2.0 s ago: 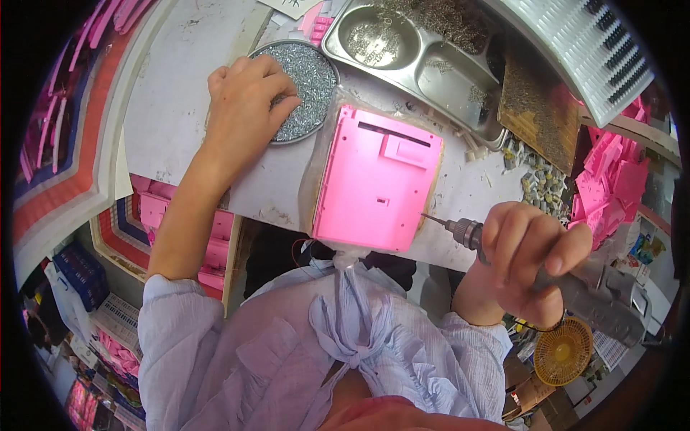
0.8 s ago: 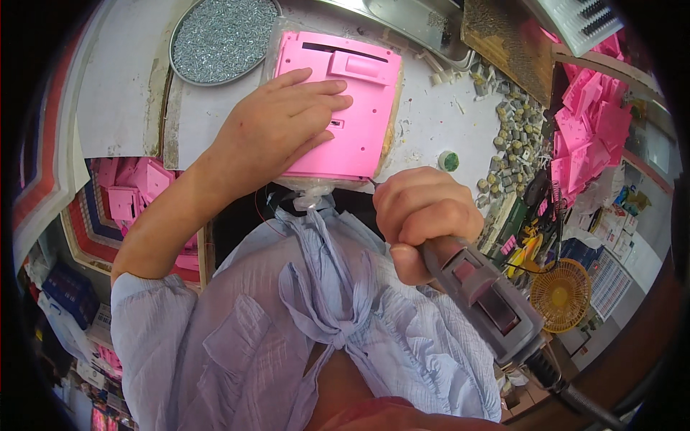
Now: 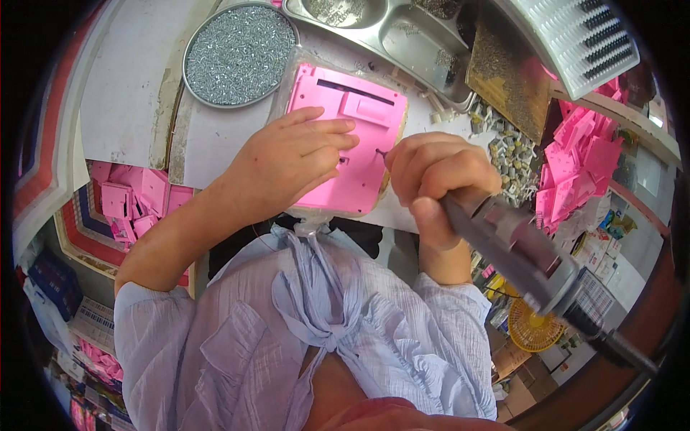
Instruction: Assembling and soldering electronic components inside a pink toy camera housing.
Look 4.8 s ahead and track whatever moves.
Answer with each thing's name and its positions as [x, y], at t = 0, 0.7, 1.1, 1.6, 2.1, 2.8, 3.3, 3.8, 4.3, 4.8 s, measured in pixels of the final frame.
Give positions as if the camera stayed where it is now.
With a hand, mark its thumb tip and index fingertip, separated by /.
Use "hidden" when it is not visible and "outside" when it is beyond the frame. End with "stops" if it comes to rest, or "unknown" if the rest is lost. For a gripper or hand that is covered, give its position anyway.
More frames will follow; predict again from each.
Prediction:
grey electric screwdriver: [509, 246] [556, 126] [543, 230] [512, 228] [504, 141] [482, 54] [452, 100] [468, 275] [409, 252] [375, 264]
left hand: [330, 174]/[328, 162] [331, 175]/[335, 165] [320, 160]/[320, 149] [309, 157]/[301, 147] [283, 141]/[269, 132] [309, 176]/[306, 172] [306, 178]/[305, 173] [297, 159]/[298, 146] [229, 63]/[220, 61] [260, 113]/[253, 102]
right hand: [403, 201]/[427, 190] [497, 106]/[488, 67] [464, 304]/[463, 225] [443, 313]/[445, 212] [427, 167]/[421, 90] [356, 40]/[379, 49] [271, 92]/[310, 79] [420, 313]/[401, 227] [314, 251]/[323, 182] [242, 216]/[269, 200]

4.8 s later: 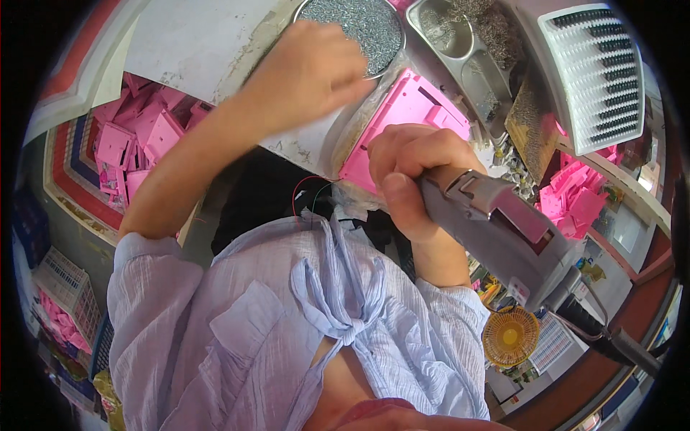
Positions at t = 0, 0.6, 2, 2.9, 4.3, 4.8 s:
grey electric screwdriver: [494, 232] [524, 261] [533, 269] [573, 201] [625, 132] [625, 132]
closed pink toy housing: [399, 119] [399, 119] [407, 143] [147, 170] hidden hidden
open pink toy housing with electronics: hidden hidden hidden hidden [439, 96] [418, 148]
brown circuit board: hidden hidden hidden hidden [402, 69] [395, 127]
left hand: [350, 92]/[349, 80] [348, 172]/[358, 160] [382, 163]/[413, 156] [141, 187]/[144, 195] [326, 72]/[368, 56] [353, 123]/[378, 117]
right hand: [373, 175]/[399, 169] [463, 274]/[462, 223] [514, 250]/[507, 227] [566, 189]/[566, 171] [496, 118]/[426, 75] [435, 163]/[455, 144]

